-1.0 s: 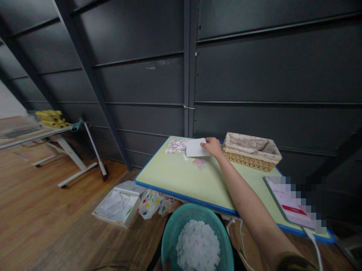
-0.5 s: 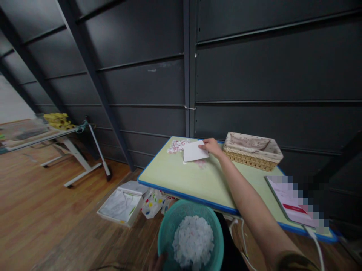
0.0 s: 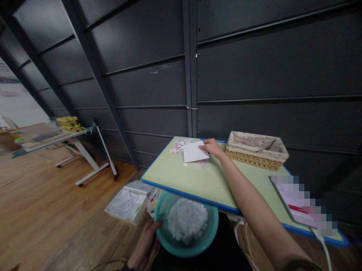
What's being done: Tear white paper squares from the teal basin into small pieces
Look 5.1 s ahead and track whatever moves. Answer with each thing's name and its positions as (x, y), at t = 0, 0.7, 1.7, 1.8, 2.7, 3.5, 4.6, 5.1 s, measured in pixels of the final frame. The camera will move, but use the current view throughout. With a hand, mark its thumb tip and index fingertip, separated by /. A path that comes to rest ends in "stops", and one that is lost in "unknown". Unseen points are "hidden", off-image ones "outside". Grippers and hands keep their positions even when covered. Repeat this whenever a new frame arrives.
white plastic scraper: (195, 152) (187, 171) (199, 148) (198, 150) (196, 152) (197, 152) (190, 158) (186, 157)
small white paper scraps: (186, 165) (180, 189) hidden hidden hidden hidden hidden hidden
small white paper scraps: hidden hidden (188, 156) (188, 159) (188, 165) (187, 170) (184, 174) (179, 174)
left hand: (163, 218)/(165, 219) (159, 214)/(161, 216) (158, 216)/(160, 216) (158, 216)/(161, 215) (159, 217)/(161, 215) (159, 217)/(161, 216) (159, 217)/(161, 213) (159, 215)/(162, 212)
right hand: (200, 148)/(201, 150) (190, 164)/(195, 163) (205, 143)/(205, 143) (205, 143)/(205, 143) (200, 145)/(199, 146) (201, 145)/(201, 147) (192, 151)/(193, 153) (190, 151)/(190, 153)

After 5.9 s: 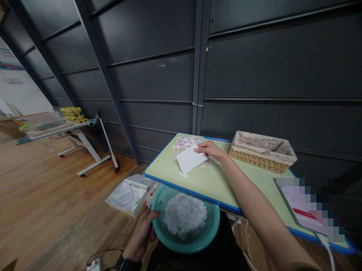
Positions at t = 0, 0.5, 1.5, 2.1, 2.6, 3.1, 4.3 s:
white plastic scraper: (191, 160) (192, 155) (192, 158) (196, 157) (192, 161) (188, 163) (187, 168)
small white paper scraps: (184, 175) (184, 171) (187, 174) (187, 174) (181, 177) (182, 178) (174, 185)
right hand: (195, 151)/(195, 152) (196, 149)/(196, 151) (195, 149)/(195, 151) (201, 149)/(200, 151) (198, 154)/(195, 154) (194, 157)/(192, 156) (192, 160)/(190, 161)

